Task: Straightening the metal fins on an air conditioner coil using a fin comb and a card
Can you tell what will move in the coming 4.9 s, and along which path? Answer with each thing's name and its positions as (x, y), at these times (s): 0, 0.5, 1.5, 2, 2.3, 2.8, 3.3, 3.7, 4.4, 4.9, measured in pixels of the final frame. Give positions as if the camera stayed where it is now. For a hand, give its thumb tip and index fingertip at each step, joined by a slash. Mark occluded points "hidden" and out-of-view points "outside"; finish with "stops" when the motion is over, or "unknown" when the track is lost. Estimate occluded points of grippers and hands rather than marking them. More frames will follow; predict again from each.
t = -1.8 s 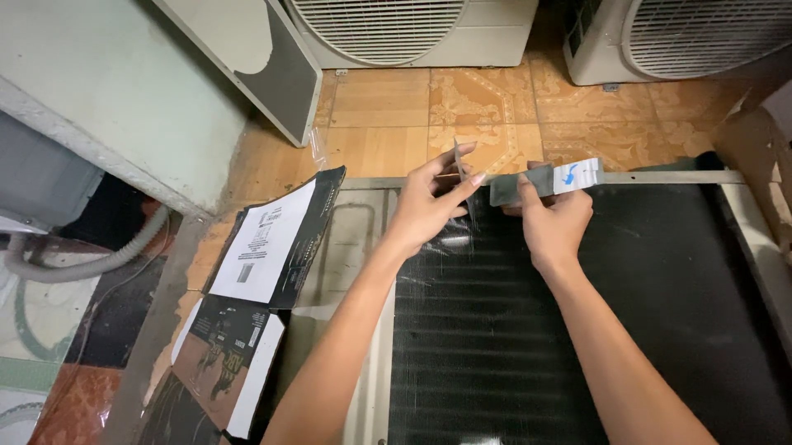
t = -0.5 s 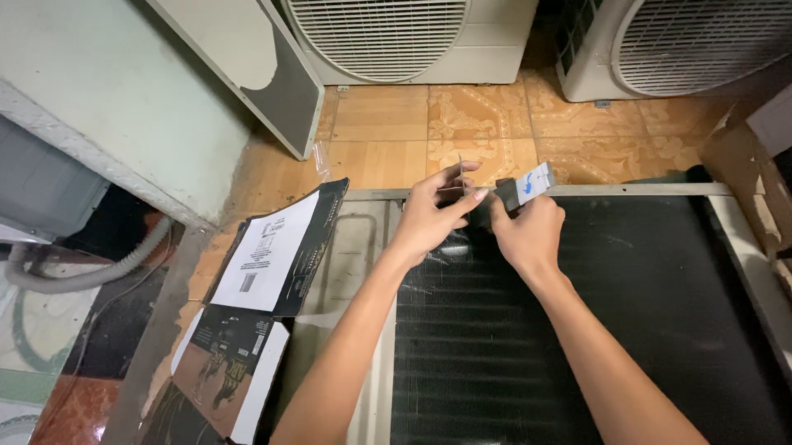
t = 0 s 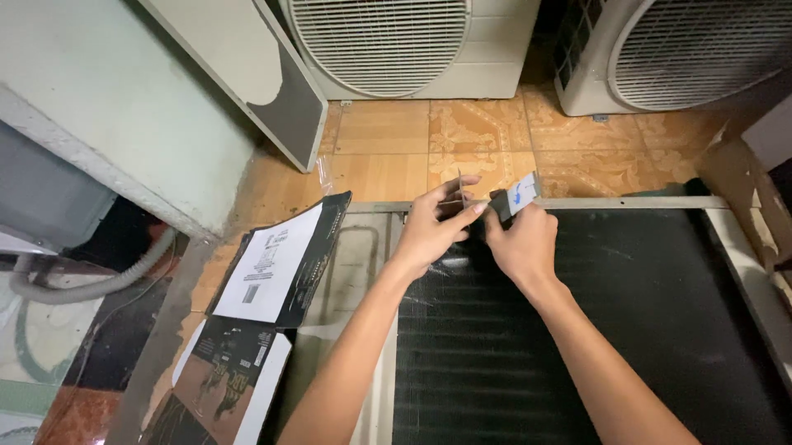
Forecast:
gray fin comb with blue and white label: (507, 203) (515, 211) (549, 211) (550, 212) (551, 211) (550, 211) (549, 211) (549, 211) (546, 238) (530, 245)
thin gray card: (463, 198) (462, 201) (457, 202) (456, 203) (457, 206) (456, 208) (459, 211) (458, 214) (454, 236) (457, 236)
left hand: (486, 208)/(476, 181) (485, 208)/(477, 182) (478, 203)/(467, 174) (475, 199)/(465, 176) (475, 201)/(465, 179) (477, 206)/(467, 182) (481, 212)/(472, 187) (481, 222)/(473, 193) (471, 242)/(463, 205) (474, 244)/(465, 205)
right hand: (491, 209)/(505, 234) (488, 212)/(490, 216) (530, 203)/(535, 198) (531, 202)/(535, 198) (531, 204)/(534, 199) (530, 204)/(535, 198) (529, 204)/(533, 198) (537, 200)/(535, 196) (518, 236)/(538, 221) (506, 244)/(511, 232)

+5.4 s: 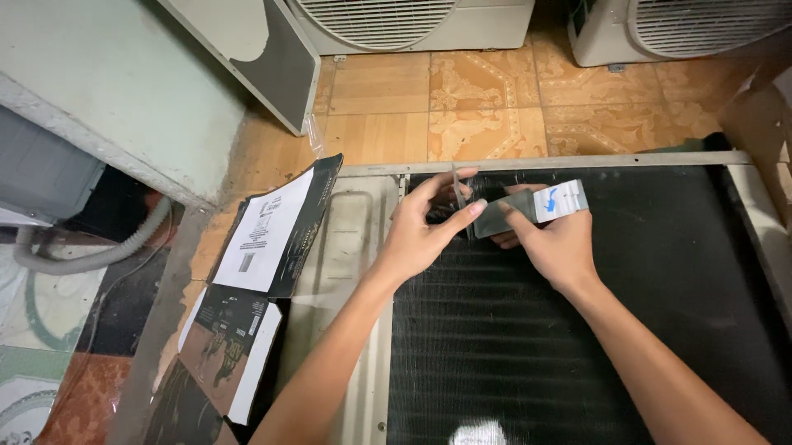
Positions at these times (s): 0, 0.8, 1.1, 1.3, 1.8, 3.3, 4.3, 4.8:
gray fin comb with blue and white label: (531, 208) (526, 207) (525, 206) (524, 205) (460, 244) (534, 225) stops
thin gray card: (460, 200) (463, 196) (461, 196) (462, 195) (404, 255) (462, 204) stops
left hand: (482, 210)/(474, 173) (486, 205)/(479, 170) (486, 204)/(477, 168) (485, 201)/(476, 169) (415, 259)/(412, 232) (477, 235)/(464, 195) (476, 240)/(472, 194) (476, 241)/(471, 195)
right hand: (504, 208)/(510, 195) (499, 212)/(504, 200) (498, 210)/(500, 199) (494, 216)/(494, 201) (447, 254)/(447, 233) (509, 235)/(511, 214) (496, 244)/(493, 216) (509, 238)/(505, 215)

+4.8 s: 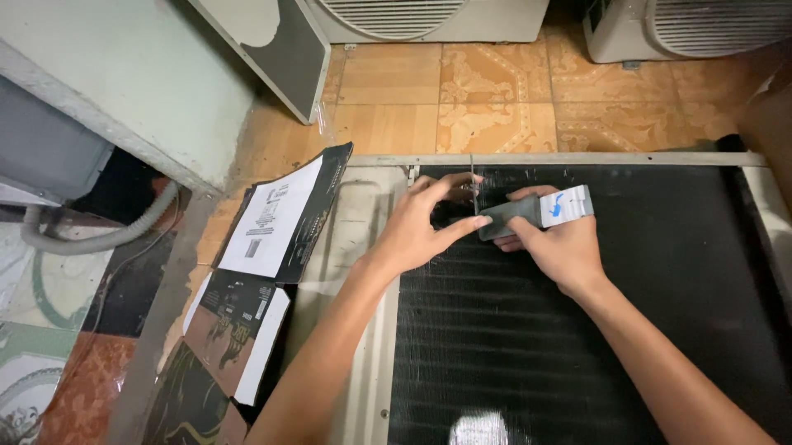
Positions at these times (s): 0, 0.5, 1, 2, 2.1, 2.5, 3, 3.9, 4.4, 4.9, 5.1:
gray fin comb with blue and white label: (535, 211) (530, 213) (536, 212) (556, 213) (556, 212) (553, 213) (537, 206) (532, 205) (545, 207) stops
thin gray card: (475, 190) (469, 194) (473, 190) (466, 189) (466, 189) (465, 191) (472, 190) (475, 191) (460, 194) stops
left hand: (483, 224)/(479, 180) (480, 225)/(474, 179) (483, 225)/(475, 177) (478, 221)/(468, 178) (477, 223)/(469, 179) (477, 222)/(469, 179) (482, 227)/(474, 182) (493, 222)/(485, 181) (482, 221)/(458, 183) stops
right hand: (515, 224)/(511, 202) (510, 218)/(508, 202) (511, 214)/(510, 202) (531, 211)/(532, 194) (530, 210)/(532, 195) (525, 213)/(531, 197) (513, 211)/(516, 195) (511, 208)/(508, 196) (521, 204)/(522, 188) stops

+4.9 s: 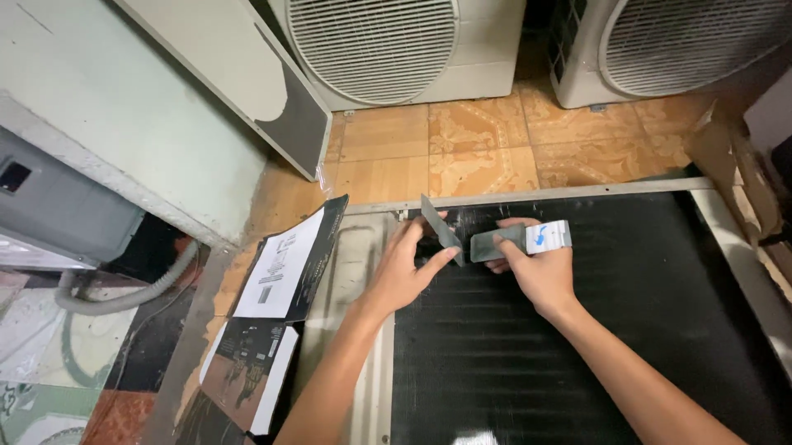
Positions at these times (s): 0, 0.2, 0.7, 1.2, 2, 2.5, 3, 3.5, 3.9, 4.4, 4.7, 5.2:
gray fin comb with blue and white label: (521, 241) (522, 240) (519, 242) (517, 244) (513, 244) (507, 240) (508, 242) (527, 236) (529, 236) (539, 235) stops
right hand: (497, 240)/(501, 228) (499, 240)/(501, 227) (496, 241)/(500, 229) (494, 244)/(498, 232) (491, 247)/(493, 233) (489, 249)/(488, 231) (488, 244)/(486, 233) (505, 230)/(506, 220) (505, 232)/(508, 221) (515, 229)/(519, 216) stops

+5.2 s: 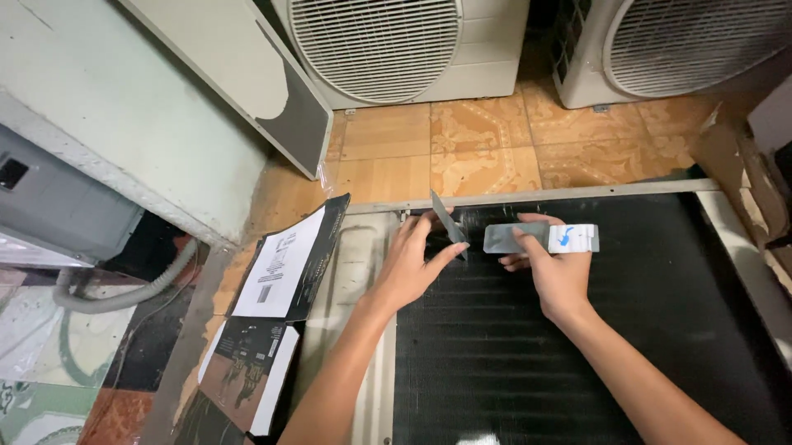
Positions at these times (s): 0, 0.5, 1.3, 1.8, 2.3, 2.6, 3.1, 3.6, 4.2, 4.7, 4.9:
gray fin comb with blue and white label: (542, 239) (534, 241) (540, 241) (540, 242) (524, 238) (513, 233) (511, 232) (503, 227) (508, 228) (511, 230) (516, 229)
right hand: (516, 231)/(522, 219) (509, 235)/(514, 223) (521, 226)/(519, 223) (521, 227)/(520, 222) (499, 238)/(504, 223) (492, 235)/(495, 222) (487, 238)/(490, 225) (483, 241)/(479, 224) (490, 233)/(484, 221) (492, 229)/(488, 220) (496, 227)/(493, 218)

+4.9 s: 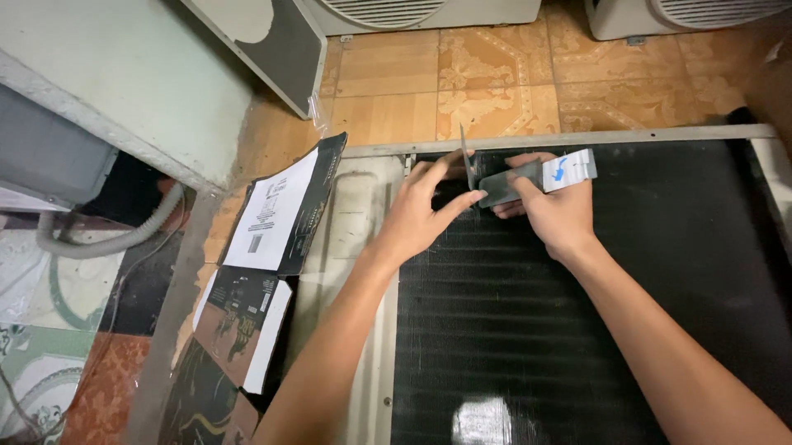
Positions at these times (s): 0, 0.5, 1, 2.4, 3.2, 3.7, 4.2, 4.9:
gray fin comb with blue and white label: (537, 178) (529, 177) (506, 158) (522, 174) (573, 151) (574, 361) (531, 436) (615, 127)
thin gray card: (469, 161) (467, 160) (470, 159) (484, 160) (479, 159) (461, 147) (445, 151) (457, 131)
left hand: (482, 194)/(467, 146) (479, 194)/(465, 148) (482, 197)/(467, 148) (486, 201)/(475, 154) (483, 203)/(470, 153) (476, 191)/(459, 141) (469, 185)/(445, 143) (474, 166)/(458, 128)
right hand: (514, 175)/(511, 165) (507, 180)/(503, 169) (481, 182)/(507, 191) (501, 178)/(494, 169) (540, 158)/(539, 145) (557, 369)/(579, 362) outside/(549, 435) (582, 131)/(582, 111)

